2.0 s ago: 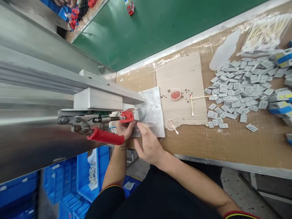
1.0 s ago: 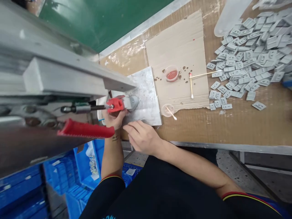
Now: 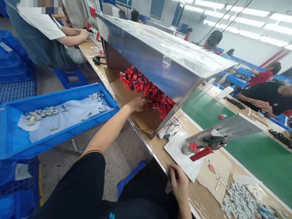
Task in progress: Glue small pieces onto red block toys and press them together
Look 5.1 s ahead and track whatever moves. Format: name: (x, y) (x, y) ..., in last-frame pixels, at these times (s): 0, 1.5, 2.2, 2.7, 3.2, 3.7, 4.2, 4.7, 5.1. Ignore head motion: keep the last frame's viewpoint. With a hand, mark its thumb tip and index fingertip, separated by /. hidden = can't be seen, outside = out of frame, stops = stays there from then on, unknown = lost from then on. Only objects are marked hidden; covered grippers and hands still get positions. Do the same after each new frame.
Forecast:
red toy block with blue windows: hidden (197, 178) (200, 181) (195, 176) (200, 185) (200, 186) (199, 186) (199, 187) (190, 179)
wooden glue swab: hidden (208, 178) (226, 194) (229, 194) (226, 198) (214, 194) (213, 193) (214, 194) (214, 184)
left hand: (147, 108)/(152, 102) (200, 183)/(196, 178) (203, 193)/(201, 177) (199, 184)/(197, 173) (207, 197)/(207, 183) (204, 195)/(210, 186) (204, 195)/(210, 186) (203, 196)/(210, 187) (197, 188)/(193, 179)
right hand: (171, 167)/(169, 167) (211, 179)/(206, 177) (234, 197)/(238, 201) (240, 200)/(244, 205) (236, 204)/(241, 208) (217, 195)/(222, 197) (215, 194)/(221, 197) (217, 196)/(223, 197) (213, 182)/(214, 184)

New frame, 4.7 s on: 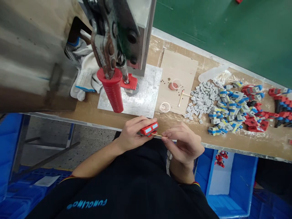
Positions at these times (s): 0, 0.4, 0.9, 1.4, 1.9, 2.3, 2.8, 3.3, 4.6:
red toy block with blue windows: (149, 129) (140, 125) (146, 125) (157, 127) (150, 128) (154, 130) (156, 129) (155, 135) (156, 144)
wooden glue swab: (159, 135) (170, 110) stops
small flat grey plate: hidden hidden hidden (181, 136) (158, 136) (157, 134) (156, 133) (156, 140) (156, 140)
left hand: (157, 133)/(161, 122) (149, 129)/(146, 121) (149, 131)/(149, 123) (161, 134)/(160, 123) (155, 137)/(151, 126) (154, 134)/(155, 130) (155, 137)/(159, 127) (155, 143)/(160, 131) (159, 152)/(157, 141)
right hand: (163, 134)/(165, 139) (169, 109)/(169, 112) (201, 111)/(200, 108) (179, 135)/(181, 138) (158, 136)/(158, 136) (157, 134)/(158, 135) (156, 132)/(157, 135) (154, 142)/(159, 125) (149, 149)/(153, 138)

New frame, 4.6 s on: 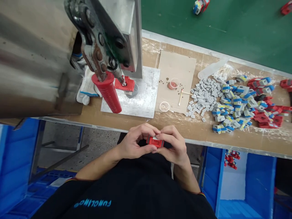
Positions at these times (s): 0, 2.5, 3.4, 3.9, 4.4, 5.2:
red toy block with blue windows: (156, 142) (155, 143) (155, 138) (155, 139) (148, 129) (142, 119)
small flat grey plate: (155, 138) (153, 142) hidden hidden (154, 129) hidden
left hand: (158, 150)/(156, 139) (154, 146)/(152, 148) (149, 133)/(155, 138) (150, 134)/(153, 138) (148, 134)/(149, 127) (146, 127)/(144, 116)
right hand: (150, 148)/(152, 137) (153, 145)/(151, 144) (152, 142)/(151, 134) (150, 144)/(152, 136) (171, 131)/(179, 118) (165, 105)/(162, 107)

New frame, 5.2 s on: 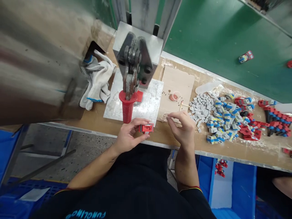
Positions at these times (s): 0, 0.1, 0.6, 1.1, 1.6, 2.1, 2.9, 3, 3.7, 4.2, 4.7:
red toy block with blue windows: (146, 128) (147, 128) (153, 134) (154, 136) (152, 135) (149, 130) (153, 135) (153, 134) (149, 131) (150, 132) (151, 133)
wooden glue swab: (168, 116) (169, 117) (167, 137) (164, 137) (169, 136) (171, 118) (161, 136) (161, 136) (171, 118) (165, 136) (160, 138)
left hand: (150, 136)/(149, 125) (150, 136)/(149, 125) (157, 143)/(156, 130) (160, 146)/(159, 133) (158, 142)/(158, 132) (153, 136)/(152, 128) (157, 141)/(158, 133) (157, 141)/(158, 133) (153, 137)/(153, 129) (154, 137)/(155, 130) (154, 137)/(155, 131)
right hand: (168, 116)/(165, 118) (169, 116)/(167, 119) (176, 140)/(181, 143) (170, 138)/(174, 141) (180, 138)/(184, 141) (173, 117)/(173, 120) (165, 137)/(169, 141) (165, 137)/(169, 142) (176, 118)/(175, 121) (172, 136)/(176, 142) (164, 139)/(167, 144)

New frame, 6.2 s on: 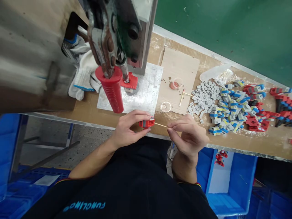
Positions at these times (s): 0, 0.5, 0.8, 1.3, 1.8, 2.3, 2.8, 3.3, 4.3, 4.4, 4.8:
red toy block with blue windows: (146, 123) (145, 123) (141, 120) (147, 121) (158, 125) (156, 127) (157, 125) (157, 127) (160, 135) (160, 139) (160, 146)
wooden glue swab: (162, 125) (174, 120) (171, 109) stops
small flat grey plate: hidden hidden hidden hidden (160, 120) (158, 124) (159, 124) (160, 131) (156, 139) (155, 140) (156, 145)
grey, blue and yellow toy block: hidden hidden hidden (215, 117) (193, 141) (180, 141) (169, 136) (159, 140) (154, 131) (154, 133) (155, 138)
left hand: (151, 127)/(152, 121) (149, 126)/(150, 120) (145, 124)/(143, 118) (147, 125)/(145, 120) (158, 132)/(155, 123) (155, 135)/(155, 125) (154, 139)/(158, 124) (157, 145)/(158, 133) (151, 129)/(154, 127) (152, 128)/(155, 131) (154, 131)/(158, 137)
right hand: (166, 126)/(169, 132) (180, 120)/(184, 124) (172, 110)/(173, 111) (211, 115)/(213, 113) (189, 145)/(199, 137) (177, 148)/(184, 139) (166, 142)/(170, 135) (162, 141)/(160, 136) (150, 143)/(155, 123) (149, 146)/(151, 128) (150, 162)/(151, 136)

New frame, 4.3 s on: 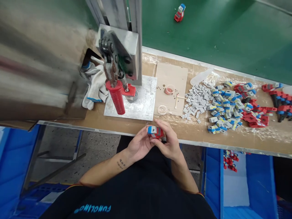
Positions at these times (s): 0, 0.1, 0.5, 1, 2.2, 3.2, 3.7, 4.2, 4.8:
red toy block with blue windows: (158, 134) (159, 138) (158, 144) (157, 149) (92, 119) (116, 108) (112, 121) (132, 144) (140, 148)
assembled red and grey toy: (129, 91) (129, 91) (129, 91) (129, 91) (129, 91) (129, 91) (142, 100) (145, 141) (155, 152)
small flat grey plate: (155, 137) (154, 138) (155, 143) (154, 148) hidden hidden hidden hidden hidden
grey, blue and yellow toy block: (152, 130) (153, 132) (154, 136) (153, 142) (97, 126) (108, 128) (113, 129) (130, 153) (138, 159)
red-handled press lever: (117, 97) (117, 97) (117, 97) (117, 97) (132, 96) outside stops
left hand: (149, 128)/(153, 128) (151, 128)/(154, 132) (153, 131)/(157, 136) (150, 136)/(155, 141) (97, 135)/(91, 116) (123, 118)/(128, 98) (117, 136)/(109, 110) (134, 161)/(141, 128) (140, 167)/(154, 135)
right hand: (150, 141)/(153, 123) (149, 144)/(149, 127) (151, 158)/(149, 134) (149, 163)/(148, 139) (119, 125)/(115, 117) (142, 93)/(144, 72) (139, 102)/(143, 95) (145, 138)/(148, 124) (142, 151)/(156, 135)

